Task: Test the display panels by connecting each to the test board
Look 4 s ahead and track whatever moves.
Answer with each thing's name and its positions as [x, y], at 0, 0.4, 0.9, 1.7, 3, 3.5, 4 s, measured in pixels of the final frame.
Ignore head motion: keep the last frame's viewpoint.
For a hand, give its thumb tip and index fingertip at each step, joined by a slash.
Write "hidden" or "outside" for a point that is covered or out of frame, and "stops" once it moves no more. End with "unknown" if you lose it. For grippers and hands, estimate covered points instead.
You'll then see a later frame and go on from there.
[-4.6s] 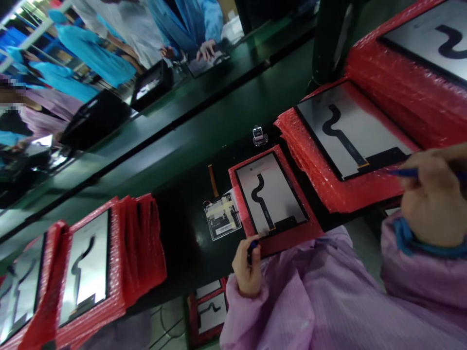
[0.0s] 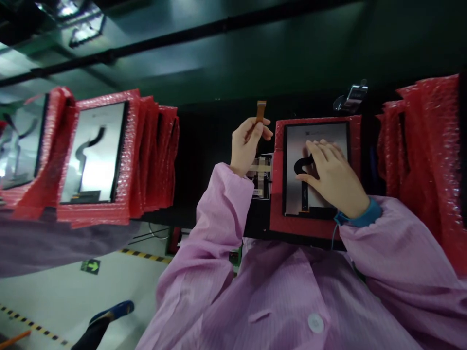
orange test board ribbon cable: [260, 116] [270, 136] hidden hidden [264, 150] stops
left hand: [262, 117]/[269, 126] [274, 133]/[276, 141] [281, 161]/[279, 169] [282, 163]/[281, 171] [258, 184]/[262, 176] [263, 194]/[268, 182] [288, 214]/[292, 198]
right hand: [299, 173]/[306, 143] [297, 168]/[320, 120] [297, 167]/[301, 176] [294, 168]/[297, 174] [303, 159]/[295, 151] [326, 151]/[319, 141] [337, 205]/[355, 182]

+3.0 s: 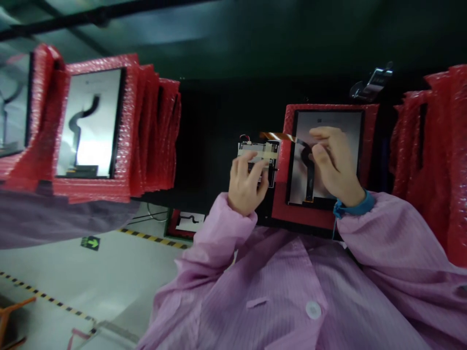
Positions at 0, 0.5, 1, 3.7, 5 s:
display panel with black flex cable: [325, 158] [325, 158] [324, 159] [302, 140] [300, 136]
left hand: [264, 171]/[268, 162] [267, 182]/[273, 170] [292, 203]/[297, 187] [250, 154]/[279, 138] [253, 149]/[275, 146]
right hand: [316, 145]/[307, 137] [341, 138]/[335, 128] [343, 197]/[363, 175] outside unknown

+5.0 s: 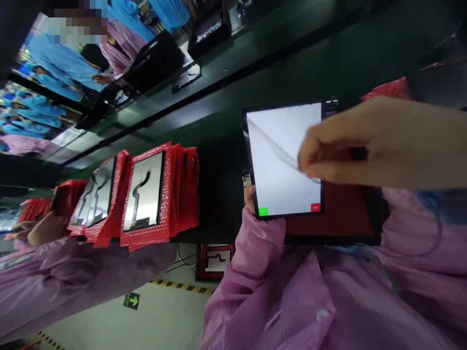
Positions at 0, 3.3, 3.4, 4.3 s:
display panel with black flex cable: [285, 160] [282, 159] [280, 158] [308, 167]
right hand: [295, 173]/[311, 177] [288, 169]/[273, 163] [297, 162]/[283, 151] [321, 159]/[291, 145]

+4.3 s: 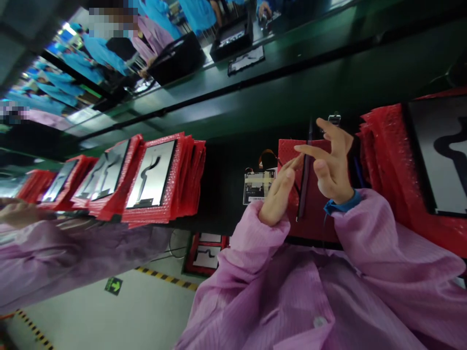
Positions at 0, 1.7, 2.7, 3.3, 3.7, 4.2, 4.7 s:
display panel with black flex cable: [306, 170] [340, 178] [309, 184] [309, 184] [309, 184] [309, 184] [313, 185]
orange test board ribbon cable: [268, 153] [268, 153] [270, 165] hidden hidden hidden [263, 153]
right hand: [316, 162]/[293, 148] [358, 184]/[365, 147] [280, 174]/[281, 176] [286, 180]/[286, 182] [283, 178]/[286, 181] [283, 176]/[285, 179] [338, 142]/[333, 140]

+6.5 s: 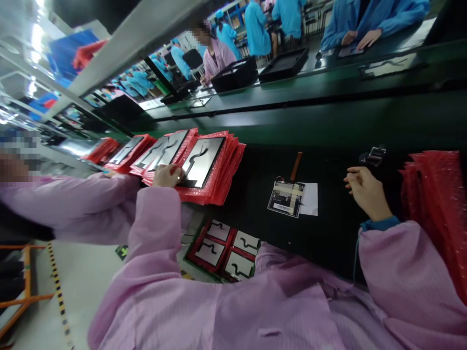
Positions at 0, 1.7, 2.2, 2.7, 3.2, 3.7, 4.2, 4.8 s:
display panel with black flex cable: hidden outside [386, 222] [356, 204] stops
red bubble wrap sleeve: hidden outside [378, 235] [352, 212] [348, 209] stops
orange test board ribbon cable: [296, 166] [296, 166] [296, 166] [296, 166] [296, 166] [300, 164] [302, 158] [307, 168]
left hand: [177, 159]/[174, 156] outside/[444, 219] [347, 231]/[333, 209] [326, 229]/[327, 213] [306, 178]/[305, 172] [299, 166]/[297, 163] [304, 161]/[304, 157] [311, 167]/[310, 172]

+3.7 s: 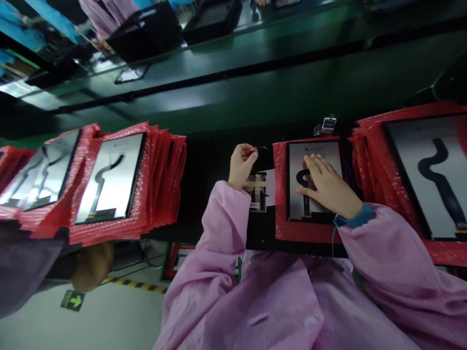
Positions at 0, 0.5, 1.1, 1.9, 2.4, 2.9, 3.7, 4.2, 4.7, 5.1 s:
orange test board ribbon cable: [255, 150] [255, 143] [263, 155] hidden hidden hidden [271, 177] [263, 172] stops
left hand: [255, 152]/[253, 149] [257, 148]/[257, 142] [266, 154]/[267, 159] [276, 171]/[276, 180] [279, 174]/[277, 181] [280, 174]/[279, 181] [260, 175]/[263, 170] [264, 210]/[263, 196] [278, 217]/[282, 201] [292, 219]/[293, 204]
right hand: [295, 188]/[303, 157] [297, 182]/[302, 159] [299, 181]/[302, 158] [288, 181]/[289, 186] [287, 178]/[288, 184] [287, 178]/[288, 183] [286, 179]/[284, 181] [302, 168]/[296, 159] [328, 199]/[334, 184] [341, 211]/[349, 196]

